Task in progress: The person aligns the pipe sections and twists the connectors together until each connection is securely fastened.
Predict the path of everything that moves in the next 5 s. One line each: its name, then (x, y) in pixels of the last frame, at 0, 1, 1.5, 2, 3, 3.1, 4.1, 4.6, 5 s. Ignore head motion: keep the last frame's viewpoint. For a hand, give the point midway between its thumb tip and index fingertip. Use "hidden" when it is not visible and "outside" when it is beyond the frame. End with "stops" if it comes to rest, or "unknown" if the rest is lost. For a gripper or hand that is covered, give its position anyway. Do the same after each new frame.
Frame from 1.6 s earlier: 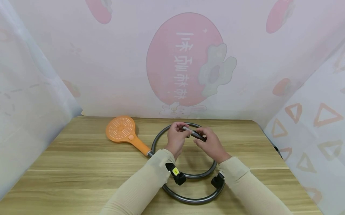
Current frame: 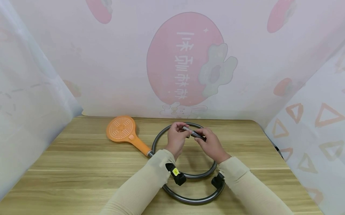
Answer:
left hand: (183, 127) (182, 127) (182, 127) (182, 128) (183, 128) (183, 128) (186, 132) stops

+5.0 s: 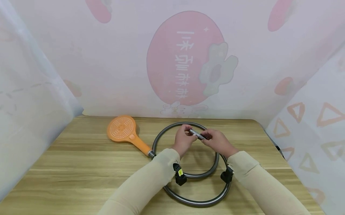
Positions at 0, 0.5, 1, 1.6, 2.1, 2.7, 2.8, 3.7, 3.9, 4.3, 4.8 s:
dark grey shower hose with metal end connector: (199, 136) (200, 136) (201, 138) (204, 140) (205, 141) (207, 142) (207, 142) (208, 144) stops
left hand: (189, 132) (189, 132) (191, 134) (193, 136) (195, 137) (196, 138) (196, 138) stops
right hand: (194, 138) (195, 138) (196, 139) (199, 142) (201, 143) (202, 145) (202, 145) (204, 146) stops

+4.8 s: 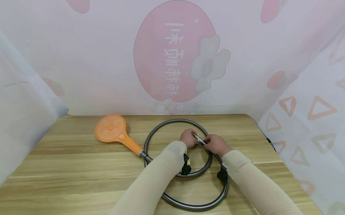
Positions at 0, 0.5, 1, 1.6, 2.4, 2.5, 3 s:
left hand: (191, 138) (191, 139) (191, 139) (191, 140) (185, 132) (184, 132) (180, 131)
right hand: (198, 144) (198, 144) (198, 145) (198, 144) (197, 141) (197, 140) (195, 137)

